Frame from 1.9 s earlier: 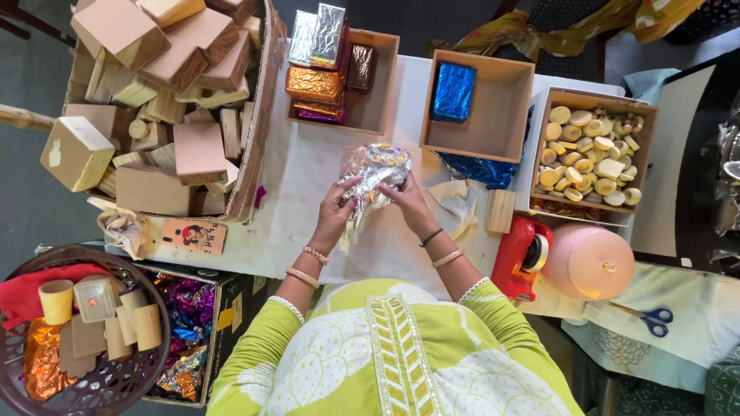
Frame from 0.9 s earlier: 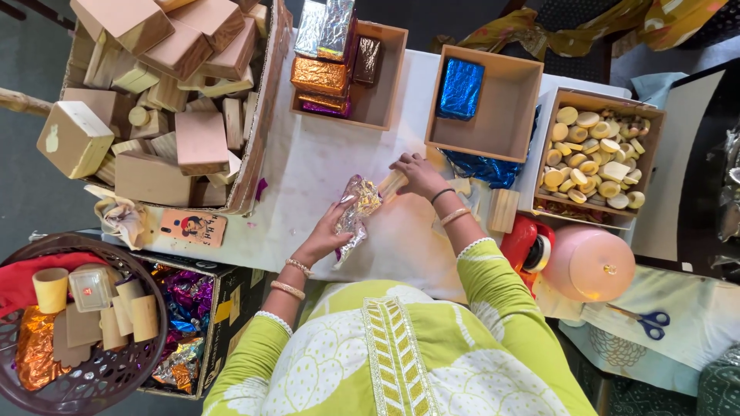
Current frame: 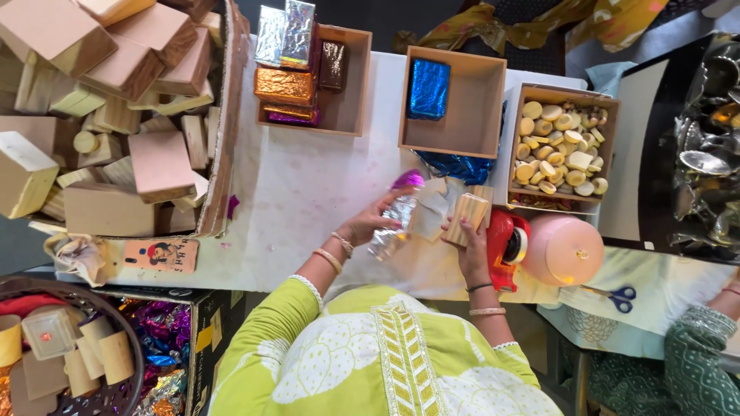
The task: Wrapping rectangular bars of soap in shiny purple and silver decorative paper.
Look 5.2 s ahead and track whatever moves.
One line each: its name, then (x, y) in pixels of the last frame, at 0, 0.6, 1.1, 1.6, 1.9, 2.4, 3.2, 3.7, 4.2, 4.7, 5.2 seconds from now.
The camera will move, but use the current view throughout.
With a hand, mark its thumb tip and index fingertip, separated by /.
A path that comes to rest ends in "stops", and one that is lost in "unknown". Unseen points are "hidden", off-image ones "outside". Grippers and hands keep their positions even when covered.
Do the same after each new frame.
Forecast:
purple and silver foil sheet: (397, 211) (389, 227) (350, 205) (347, 216) (343, 219) (353, 209) (358, 208) (358, 209) (362, 208) (358, 209) (357, 199)
wood-grain rectangular bar: (466, 220) (434, 199) (398, 195) (353, 189) (343, 204) (344, 214) (356, 202) stops
left hand: (401, 227)/(413, 191) (389, 225)/(403, 188) (338, 224)/(343, 194) (352, 233)/(346, 196) (337, 222)/(329, 188) (342, 228)/(331, 198) (343, 220)/(335, 194) (345, 217)/(337, 193) (342, 217)/(338, 192) (349, 240)/(337, 220) (349, 223)/(345, 196)
right hand: (464, 221)/(468, 205) (441, 201)/(430, 192) (397, 200)/(397, 183) (352, 204)/(359, 182) (353, 220)/(348, 193) (348, 230)/(350, 201) (379, 192)/(380, 181) (365, 216)/(370, 189) (362, 240)/(359, 225) (372, 229)/(371, 215) (370, 216)/(371, 203)

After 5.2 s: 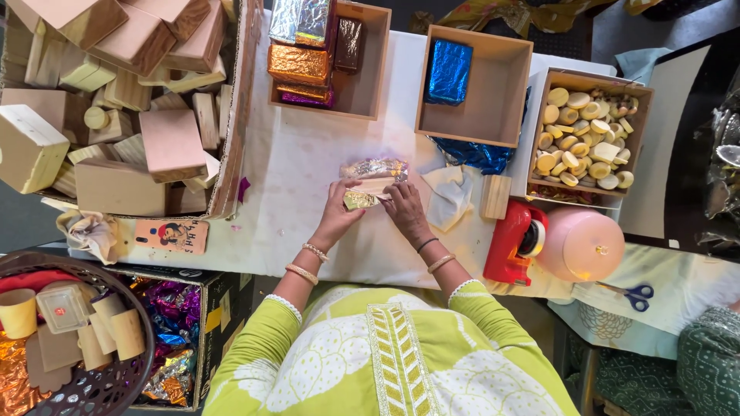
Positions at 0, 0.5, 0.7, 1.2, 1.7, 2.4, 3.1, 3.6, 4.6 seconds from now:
left hand: (362, 210)/(360, 182) (358, 197)/(352, 177) (347, 204)/(346, 178) (352, 187)/(346, 182) (351, 184)/(347, 180) (356, 190)/(351, 189) (354, 190)/(346, 181) (353, 192)/(346, 189) (374, 216)/(370, 191)
right hand: (384, 203)/(385, 190) (381, 201)/(378, 189) (386, 194)/(379, 184) (386, 176)/(390, 172) (382, 185)/(381, 178) (380, 189)/(374, 180) (374, 218)/(382, 185) (373, 219)/(381, 189) (386, 173)/(382, 177)

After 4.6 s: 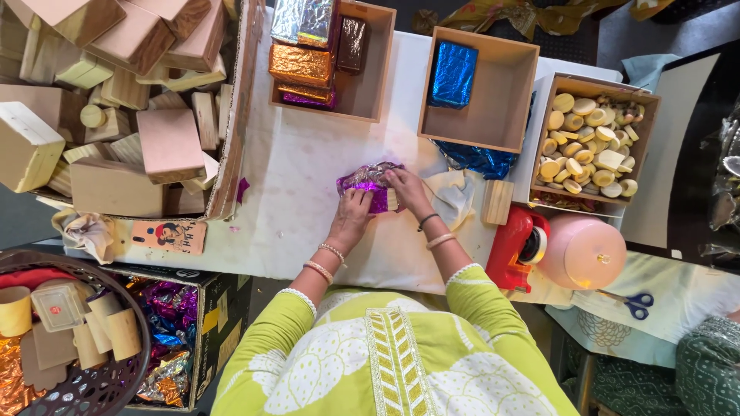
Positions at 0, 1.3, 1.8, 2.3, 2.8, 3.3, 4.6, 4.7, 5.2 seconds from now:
purple and silver foil sheet: (370, 187) (372, 183) (371, 191) (377, 202) (374, 216) (374, 204) (382, 210) (383, 204) (379, 205)
left hand: (375, 217)/(371, 192) (374, 214)/(375, 189) (367, 213)/(354, 180) (357, 249)/(367, 241) (355, 189)/(357, 172) (355, 194)/(372, 180) (341, 197)/(348, 185) (338, 211)/(345, 194) (343, 225)/(346, 201)
right hand: (387, 173)/(384, 177) (403, 194)/(402, 187) (389, 212)/(390, 191) (390, 207)/(392, 191) (392, 204)/(391, 199) (389, 199)/(387, 187) (410, 217)/(410, 204) (423, 197)/(416, 189) (382, 213)/(358, 195)

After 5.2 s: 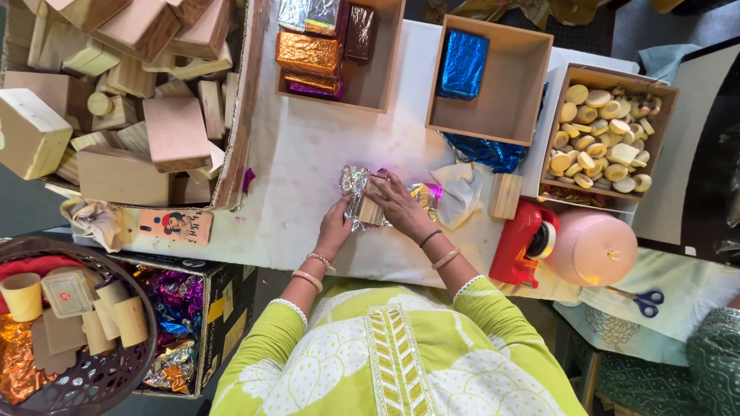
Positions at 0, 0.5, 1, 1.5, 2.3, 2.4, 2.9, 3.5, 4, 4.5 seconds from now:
purple and silver foil sheet: (384, 198) (379, 195) (383, 197) (391, 197) (370, 193) (370, 192) (373, 194) (373, 197) (369, 194) (367, 197)
wood-grain rectangular bar: (373, 205) (374, 207) (382, 206) (389, 208) (381, 207) (381, 207) hidden hidden hidden (374, 204)
left hand: (347, 218)/(351, 193) (348, 218)/(351, 194) (348, 220)/(350, 195) (376, 225)/(380, 196) (375, 220)/(380, 190) (378, 226)/(381, 186) (374, 213)/(387, 194) (372, 217)/(385, 196) (373, 215)/(384, 194) (347, 205)/(334, 185)
right hand: (386, 206)/(362, 187) (390, 215)/(377, 189) (385, 222)/(383, 192) (429, 208)/(452, 187) (385, 209)/(390, 206) (386, 207)/(386, 202) (406, 211)/(420, 198) (396, 225)/(399, 222) (395, 216)/(387, 198) (392, 213)/(378, 194)

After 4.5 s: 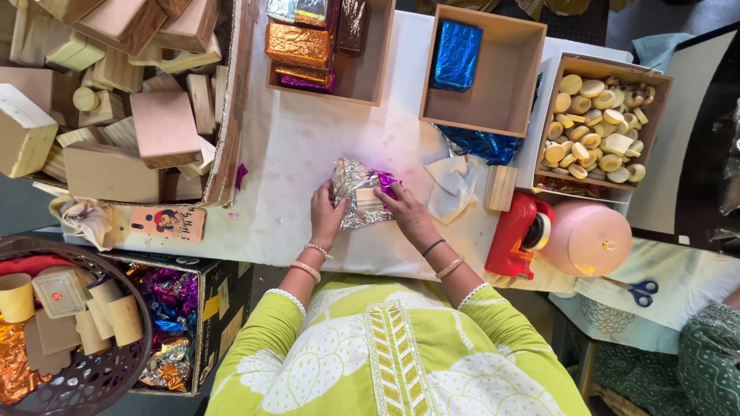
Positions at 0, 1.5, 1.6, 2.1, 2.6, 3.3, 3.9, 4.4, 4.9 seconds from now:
purple and silver foil sheet: (364, 192) (377, 186) (376, 185) (380, 185) (382, 186) (376, 187) stops
left hand: (345, 200)/(331, 180) (380, 203)/(381, 183) (382, 209)/(384, 191) (380, 211)/(387, 189) (381, 212)/(387, 188) (367, 209)/(368, 188) (362, 217)/(346, 185) (360, 212)/(358, 188) (365, 216)/(370, 198)
right hand: (391, 208)/(375, 189) (392, 199)/(386, 184) (392, 198)/(386, 183) (386, 181)/(392, 160) (384, 172)/(395, 161) (392, 213)/(387, 190) (391, 209)/(387, 192) (391, 210)/(387, 192) (397, 211)/(388, 192)

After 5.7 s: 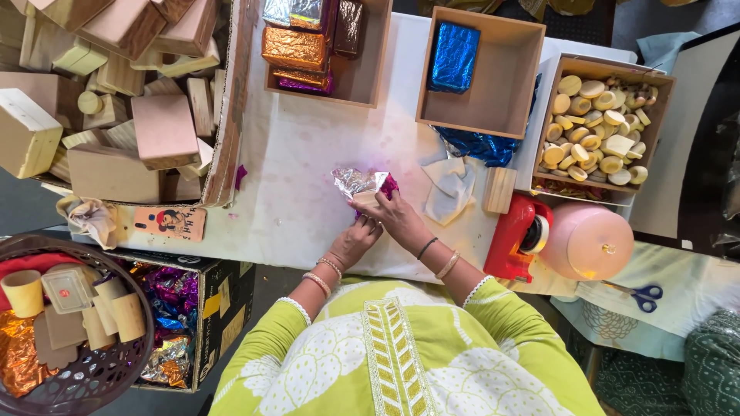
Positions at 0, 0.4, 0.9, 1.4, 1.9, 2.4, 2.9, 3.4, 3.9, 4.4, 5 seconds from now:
purple and silver foil sheet: (365, 188) (368, 184) (365, 191) (369, 194) (369, 194) (372, 191) (376, 197) (382, 195) stops
left hand: (370, 235)/(378, 224) (370, 234)/(376, 226) (350, 190)/(339, 163) (355, 182)/(350, 175) (354, 186)/(355, 180) (352, 185)/(357, 177) (358, 207)/(361, 197) (370, 218)/(388, 197) stops
right hand: (381, 213)/(349, 199) (383, 219)/(357, 201) (386, 216)/(360, 201) (384, 216)/(358, 201) (383, 216)/(359, 199) (383, 215)/(359, 199) (385, 216)/(369, 205) (395, 200)/(396, 186) (396, 182)/(389, 176) (393, 177)/(391, 174) (388, 173)/(390, 171)

